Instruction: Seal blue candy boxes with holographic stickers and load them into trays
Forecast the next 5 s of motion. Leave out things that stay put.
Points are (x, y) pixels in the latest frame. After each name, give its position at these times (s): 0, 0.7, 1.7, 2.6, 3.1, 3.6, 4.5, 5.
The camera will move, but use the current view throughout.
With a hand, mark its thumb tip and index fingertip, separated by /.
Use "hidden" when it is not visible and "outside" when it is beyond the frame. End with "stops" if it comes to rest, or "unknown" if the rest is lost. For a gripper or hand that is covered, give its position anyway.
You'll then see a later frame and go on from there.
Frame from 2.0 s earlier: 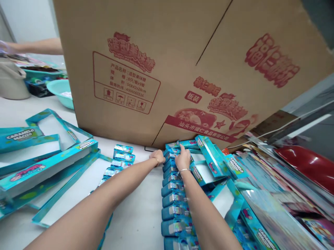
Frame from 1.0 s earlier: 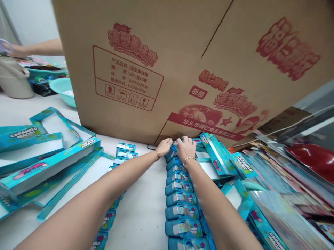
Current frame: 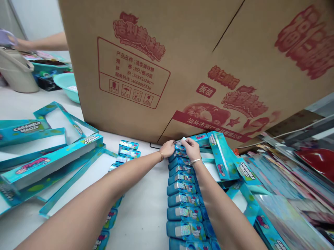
right hand: (182, 139)/(183, 143) (185, 136)/(184, 141) (184, 142)/(181, 144) (182, 146)/(181, 148) (187, 149)/(185, 144) (191, 148)/(191, 143) outside outside

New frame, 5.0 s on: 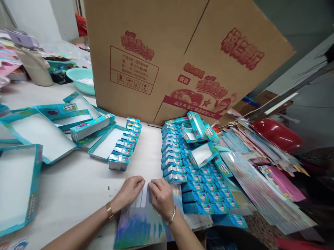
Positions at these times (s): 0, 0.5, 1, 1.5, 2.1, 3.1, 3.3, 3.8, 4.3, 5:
holographic sticker sheet: (146, 217) (150, 200) (150, 200) (150, 200) (150, 200) (150, 200) (141, 218) (140, 220) (134, 220) (131, 224)
holographic sticker strip: hidden (158, 175) (167, 133) (169, 130) (169, 131) hidden hidden hidden hidden hidden
left hand: (146, 179)/(143, 188) (147, 167)/(153, 166) (167, 133)/(165, 138) (168, 130)/(166, 128) (167, 132)/(165, 130) (162, 170)/(162, 159) (149, 193)/(149, 182) (145, 187)/(148, 172) (144, 185)/(149, 172) (137, 185)/(148, 171)
right hand: (152, 187)/(147, 184) (168, 163)/(166, 168) (173, 130)/(172, 133) (173, 128)/(174, 127) (174, 129)/(173, 128) (172, 168)/(167, 163) (157, 194)/(153, 183) (150, 198)/(148, 185) (149, 200)/(147, 190) (150, 212)/(146, 217)

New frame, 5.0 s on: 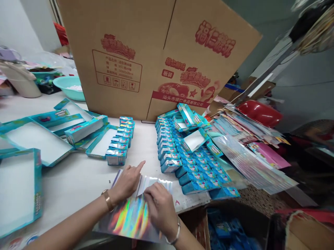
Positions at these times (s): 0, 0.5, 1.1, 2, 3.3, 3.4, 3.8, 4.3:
holographic sticker sheet: (135, 210) (122, 198) (122, 198) (122, 198) (122, 198) (122, 198) (122, 198) (126, 207)
holographic sticker strip: (142, 194) (182, 194) (196, 184) (197, 183) (192, 174) (192, 174) (195, 185) (195, 185)
left hand: (136, 174)/(144, 161) (176, 190)/(176, 196) (190, 180)/(187, 187) (187, 183)/(187, 189) (189, 172)/(187, 180) (188, 173)/(186, 181) (181, 176)/(181, 180) (138, 189)/(137, 170)
right hand: (148, 193)/(145, 198) (188, 186)/(188, 191) (205, 180)/(203, 184) (208, 180)/(208, 180) (200, 173)/(197, 163) (199, 173)/(197, 164) (209, 174)/(205, 168) (145, 181)/(143, 173)

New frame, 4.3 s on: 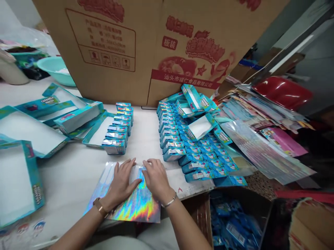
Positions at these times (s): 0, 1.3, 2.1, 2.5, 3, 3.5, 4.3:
holographic sticker sheet: (128, 194) (124, 187) (124, 187) (124, 187) (124, 187) (126, 189) (128, 192)
holographic sticker strip: hidden (169, 165) (188, 157) (188, 158) (189, 155) (195, 164) (195, 164)
left hand: (138, 179)/(136, 161) (160, 162)/(164, 163) (183, 155)/(182, 159) (184, 156)/(183, 159) (181, 160)/(178, 165) (140, 183)/(144, 172) (138, 185)/(138, 166)
right hand: (145, 171)/(143, 164) (180, 162)/(180, 166) (200, 152)/(198, 155) (200, 153)/(197, 156) (203, 156)/(198, 150) (160, 188)/(157, 177) (146, 171)/(145, 173)

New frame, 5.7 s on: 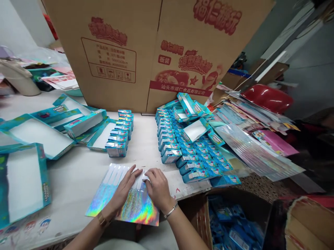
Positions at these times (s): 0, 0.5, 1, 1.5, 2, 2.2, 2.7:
holographic sticker sheet: (127, 197) (124, 195) (116, 180) stops
holographic sticker strip: (145, 181) (164, 182) (224, 199) (231, 179) (230, 176) stops
left hand: (135, 175)/(142, 170) (141, 179)/(144, 168) (220, 194)/(215, 205) (228, 179)/(227, 187) (223, 176)/(221, 179) stops
right hand: (147, 179)/(145, 177) (174, 177)/(172, 183) (237, 196)/(233, 202) (242, 176)/(237, 179) (242, 174)/(236, 177) stops

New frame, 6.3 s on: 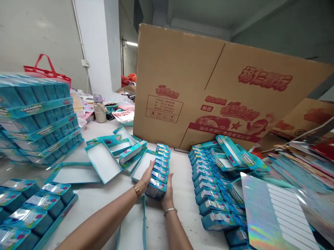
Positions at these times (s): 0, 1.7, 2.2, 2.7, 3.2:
row of blue candy boxes: (158, 179) (130, 232) (131, 229) stops
three blue candy boxes: (163, 157) (163, 157) (163, 157) (177, 168) outside
left hand: (154, 159)/(161, 160) (117, 214)/(125, 199) (154, 145)/(158, 146) unknown

